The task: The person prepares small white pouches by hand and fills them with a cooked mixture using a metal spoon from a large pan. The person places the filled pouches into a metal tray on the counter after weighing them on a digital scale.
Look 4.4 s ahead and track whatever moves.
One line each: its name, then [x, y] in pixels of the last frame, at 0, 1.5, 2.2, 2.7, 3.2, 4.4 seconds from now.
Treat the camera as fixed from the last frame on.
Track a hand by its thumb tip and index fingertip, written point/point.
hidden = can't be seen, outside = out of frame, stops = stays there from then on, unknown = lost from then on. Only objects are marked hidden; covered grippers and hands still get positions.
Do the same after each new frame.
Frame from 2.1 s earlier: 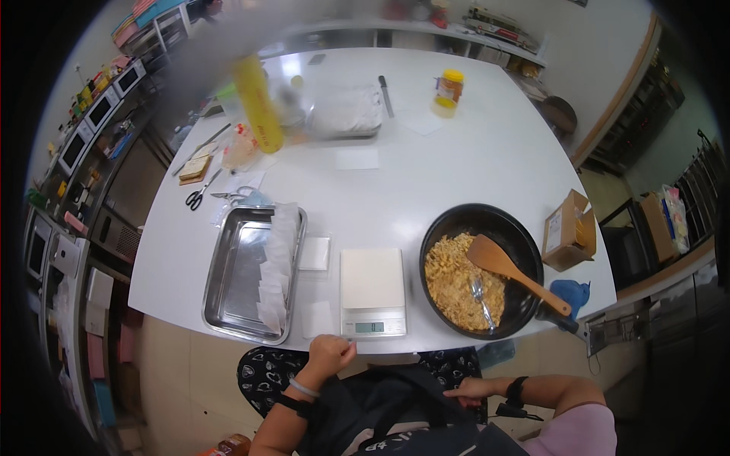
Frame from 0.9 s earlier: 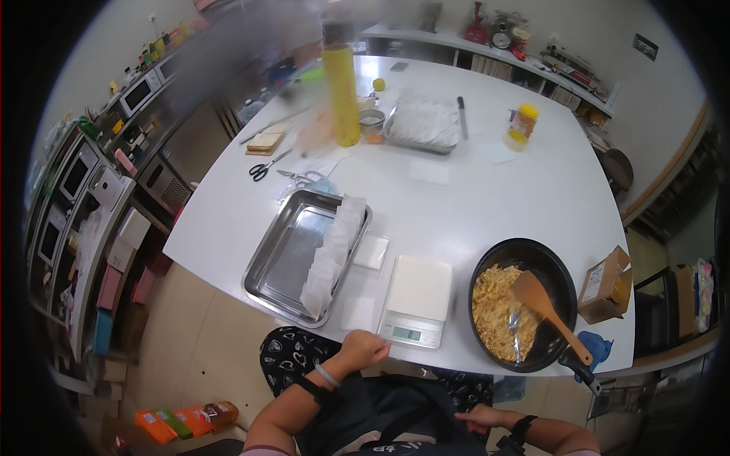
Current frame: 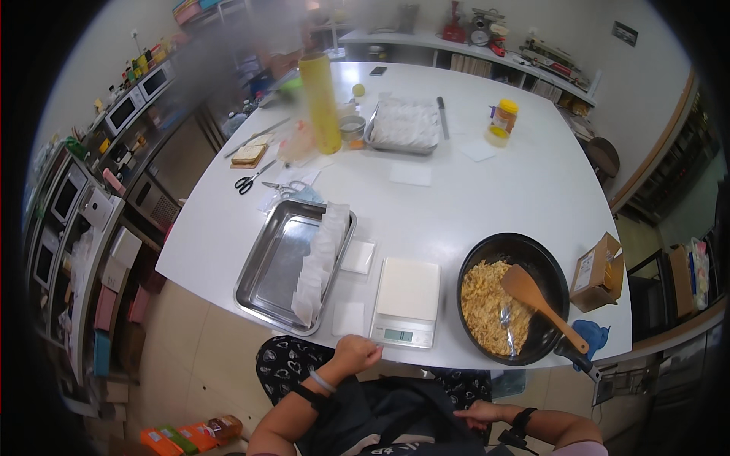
small white pouch: [348, 318] [348, 318] [348, 318] [348, 318] [351, 319] [414, 378]
left hand: [381, 345]/[367, 353] [375, 340]/[364, 347] [346, 337]/[349, 323] [343, 330]/[341, 330] [346, 328]/[346, 326] [399, 366]/[401, 370]
right hand: [455, 409]/[472, 424] [456, 412]/[473, 426] [456, 410]/[473, 424] [456, 410]/[473, 424] [457, 412]/[474, 426] [423, 364]/[423, 364]

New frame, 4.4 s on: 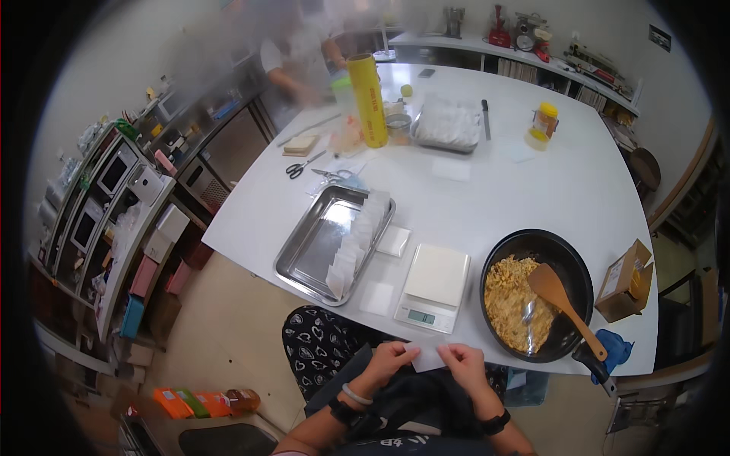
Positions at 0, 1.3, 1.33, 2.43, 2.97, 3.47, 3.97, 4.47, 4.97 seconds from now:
small white pouch: [428, 357] [424, 357] [424, 357] [423, 356] [429, 352] [425, 357] [418, 381] stops
left hand: [417, 347]/[420, 352] [422, 364]/[424, 362] [422, 364]/[425, 362] [424, 363]/[420, 360] [427, 364]/[427, 356] [410, 343]/[405, 335] [406, 372]/[409, 353] [423, 382]/[428, 373] [422, 377]/[423, 371]
right hand: [441, 347]/[441, 348] [425, 358]/[428, 352] [426, 357]/[428, 353] [430, 355]/[429, 353] [433, 353]/[426, 349] [435, 356]/[428, 349] [423, 379]/[416, 375] [420, 377]/[415, 376] [420, 378]/[413, 381]

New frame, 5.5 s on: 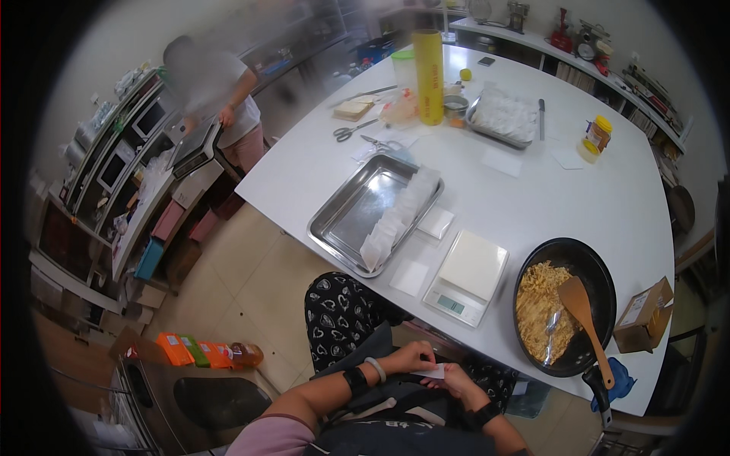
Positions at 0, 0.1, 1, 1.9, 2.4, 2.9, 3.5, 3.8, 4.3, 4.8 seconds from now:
right hand: [429, 368]/[424, 369] [430, 368]/[424, 368] [431, 369]/[423, 366] [430, 369]/[422, 368] [433, 369]/[425, 368] [432, 368]/[425, 368] [432, 368]/[426, 368] [437, 368]/[430, 368] [551, 333]/[556, 327] [559, 337]/[559, 340]

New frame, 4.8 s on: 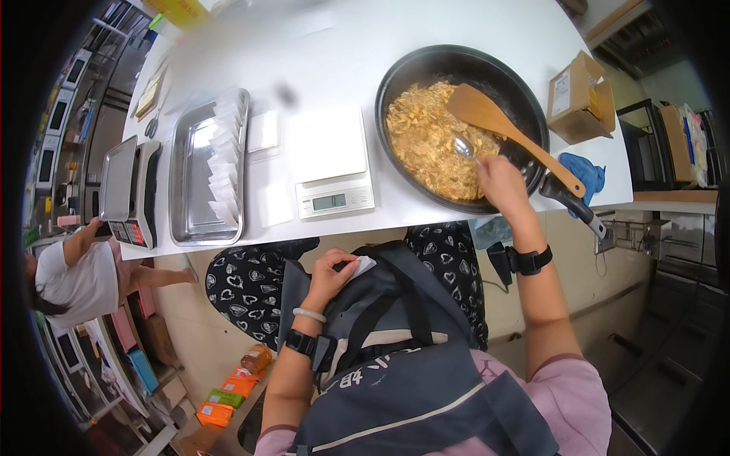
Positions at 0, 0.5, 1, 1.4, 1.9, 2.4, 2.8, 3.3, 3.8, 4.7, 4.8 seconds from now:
small white pouch: [363, 266] [360, 268] [358, 267] [337, 233] [433, 160] [455, 166] [465, 159] [382, 120] [320, 158] stops
metal spoon: [473, 157] [513, 164] [465, 164] [469, 159] [499, 147] [501, 159] [499, 146] [508, 156] [492, 169] [482, 161] [482, 162]
left hand: [356, 261]/[355, 257] [356, 262]/[354, 258] [353, 259]/[350, 258] [340, 226]/[334, 223] [424, 149]/[423, 143] [445, 156]/[449, 148] [452, 153]/[453, 146] [367, 123]/[366, 114] [311, 148]/[311, 141] [287, 152]/[288, 143] [292, 152]/[293, 143]
right hand: [483, 162]/[485, 164] [526, 166]/[528, 172] [478, 170]/[478, 173] [480, 160]/[481, 163] [516, 150]/[510, 154] [518, 157]/[521, 160] [523, 160]/[524, 161] [523, 165]/[521, 165] [503, 173]/[502, 173] [496, 165]/[495, 165] [495, 167]/[495, 165]

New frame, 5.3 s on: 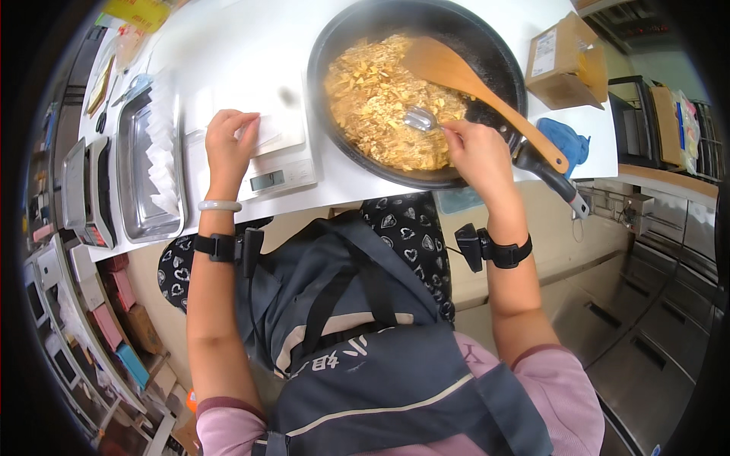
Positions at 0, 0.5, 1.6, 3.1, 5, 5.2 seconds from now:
small white pouch: [269, 130] [309, 105] [394, 116] [369, 160] [151, 228] [152, 229]
metal spoon: [436, 124] [443, 127] [461, 111] hidden hidden hidden
left hand: [255, 118]/[255, 110] [283, 104]/[282, 101] [373, 111]/[372, 106] [369, 162]/[374, 144] [141, 234]/[146, 232] [143, 233]/[147, 231]
right hand: [450, 129]/[450, 127] [458, 132]/[456, 129] [488, 129]/[483, 118] [395, 142]/[399, 137] [411, 121]/[414, 118] [416, 119]/[416, 122]

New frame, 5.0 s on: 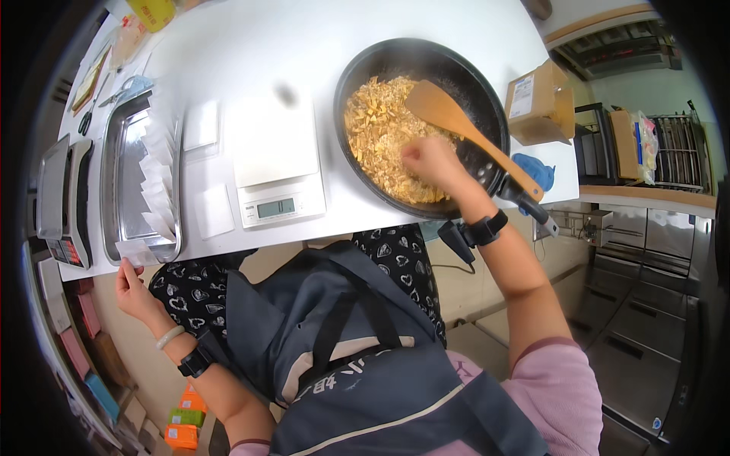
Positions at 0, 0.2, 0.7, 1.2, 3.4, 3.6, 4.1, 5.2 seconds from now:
small white pouch: [136, 252] [136, 253] [136, 251] [141, 247] [155, 219] stops
small white pouch: [213, 211] [213, 211] [213, 211] [213, 211] [213, 211] [213, 211] [212, 215] [316, 285]
left hand: [124, 257]/[127, 255] [125, 257]/[128, 255] [124, 254]/[127, 251] [127, 250]/[128, 249] [222, 228]/[218, 215] [224, 219]/[222, 214] [222, 220]/[220, 213] [310, 278]/[312, 272]
right hand: [407, 156]/[409, 153] [413, 155]/[412, 157] [426, 152]/[415, 149] [438, 159]/[433, 154] [380, 247]/[379, 241] [362, 256]/[361, 249] [354, 259]/[353, 250] [321, 280]/[321, 267]

